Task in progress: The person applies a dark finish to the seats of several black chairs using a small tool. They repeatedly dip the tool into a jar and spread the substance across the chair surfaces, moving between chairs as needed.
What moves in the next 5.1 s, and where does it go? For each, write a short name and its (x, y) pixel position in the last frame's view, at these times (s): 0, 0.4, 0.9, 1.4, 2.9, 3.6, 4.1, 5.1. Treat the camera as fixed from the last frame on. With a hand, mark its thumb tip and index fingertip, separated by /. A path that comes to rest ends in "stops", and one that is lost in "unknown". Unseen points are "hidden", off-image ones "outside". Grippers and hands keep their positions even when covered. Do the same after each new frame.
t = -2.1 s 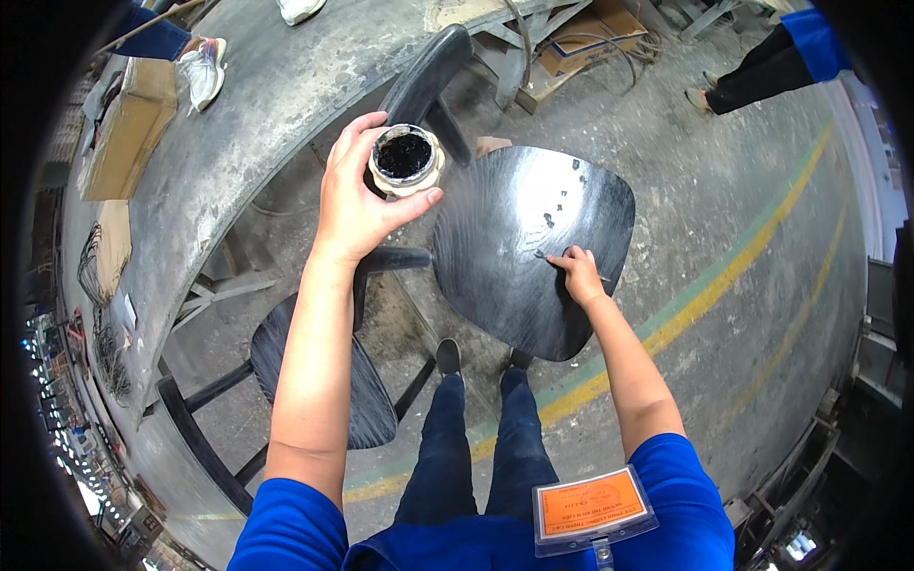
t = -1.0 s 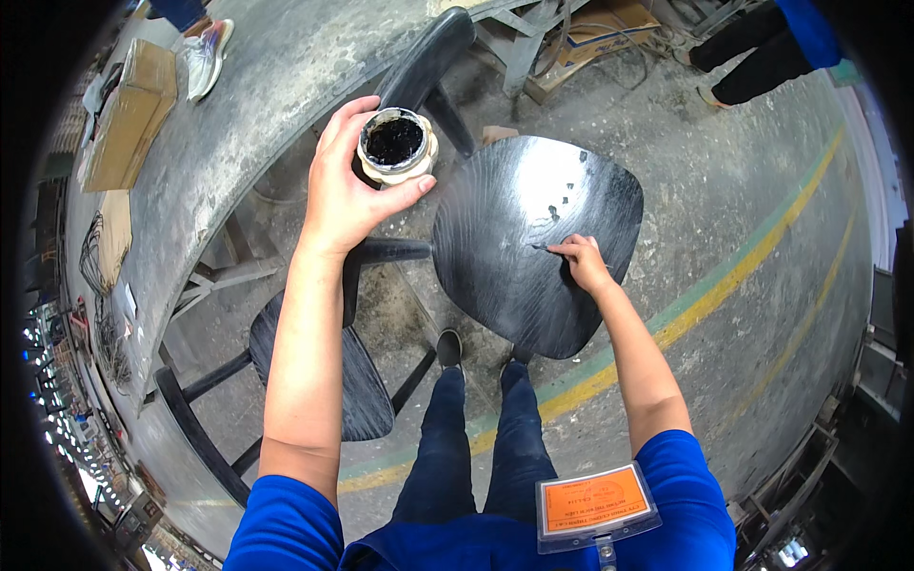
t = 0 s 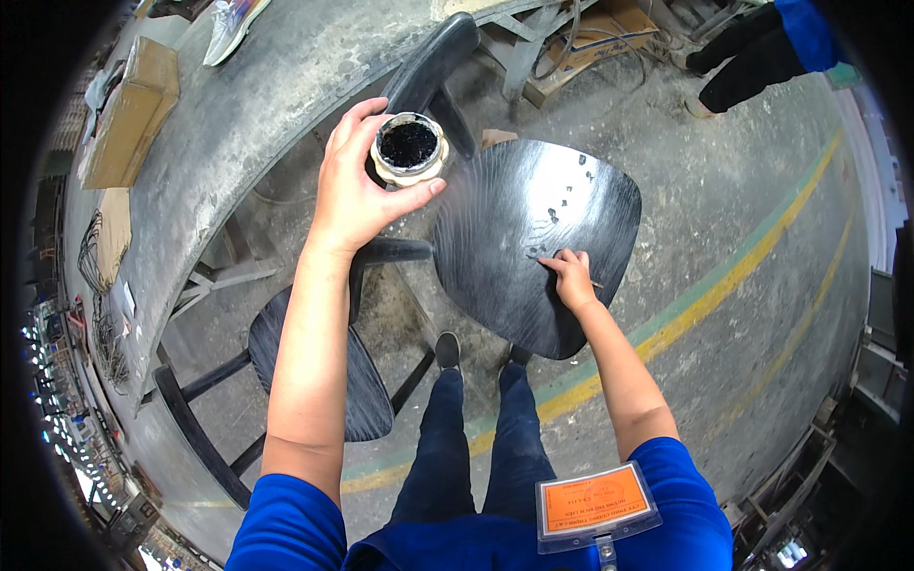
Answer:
thin metal spatula tool: (540, 258) (539, 260) (540, 256) (531, 248) (532, 251) (509, 268) (510, 266) (541, 280)
right hand: (556, 269)/(542, 262) (558, 268)/(543, 261) (558, 265)/(543, 259) (548, 262)/(532, 251) (553, 261)/(536, 254) (524, 281)/(508, 270) (529, 277)/(511, 269) (553, 291)/(543, 280)

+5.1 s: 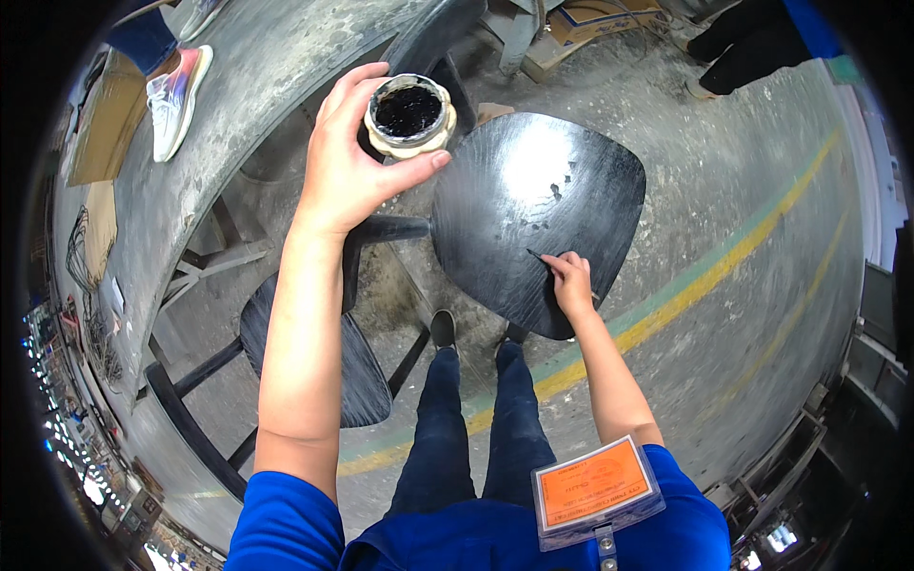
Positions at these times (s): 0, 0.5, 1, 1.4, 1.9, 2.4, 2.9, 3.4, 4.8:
small open jar of black paste: (408, 116) (406, 115) (408, 113) (411, 114) (414, 115) (421, 123) (425, 126) (424, 124) (411, 116)
thin metal spatula tool: (541, 258) (529, 251) (533, 248) (531, 250) (532, 247) (534, 250) (523, 218) (513, 233) (517, 223)
right hand: (554, 270)/(543, 258) (542, 264)/(529, 254) (546, 261)/(533, 251) (546, 260)/(533, 251) (546, 258)/(534, 250) (548, 261)/(535, 253) (538, 232)/(523, 221) (529, 242)/(515, 234) (532, 237)/(517, 225)

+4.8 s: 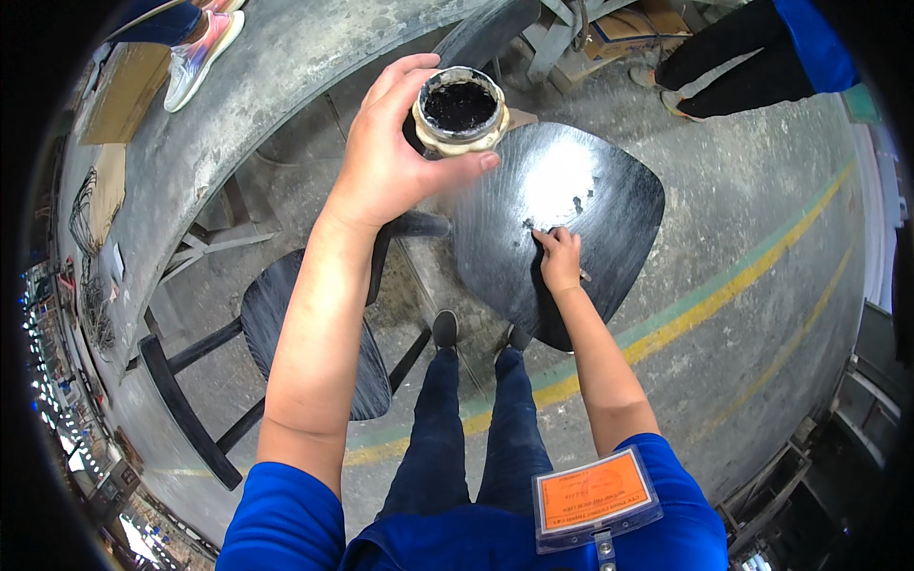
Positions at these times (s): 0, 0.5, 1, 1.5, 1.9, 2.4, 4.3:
small open jar of black paste: (460, 111) (454, 112) (465, 121) (471, 129) (464, 118) (461, 116) (453, 113)
thin metal spatula tool: (534, 231) (532, 233) (623, 158) (509, 111) (523, 128) (594, 197) (533, 241)
left hand: (484, 162)/(454, 87) (479, 161)/(452, 88) (470, 154)/(467, 72) (471, 168)/(475, 84) (472, 162)/(467, 78) (476, 156)/(461, 74) (472, 163)/(453, 76)
right hand: (547, 247)/(534, 234) (546, 245)/(533, 235) (638, 193)/(627, 162) (541, 153)/(540, 145) (556, 147)/(555, 133) (617, 216)/(608, 194) (547, 265)/(536, 243)

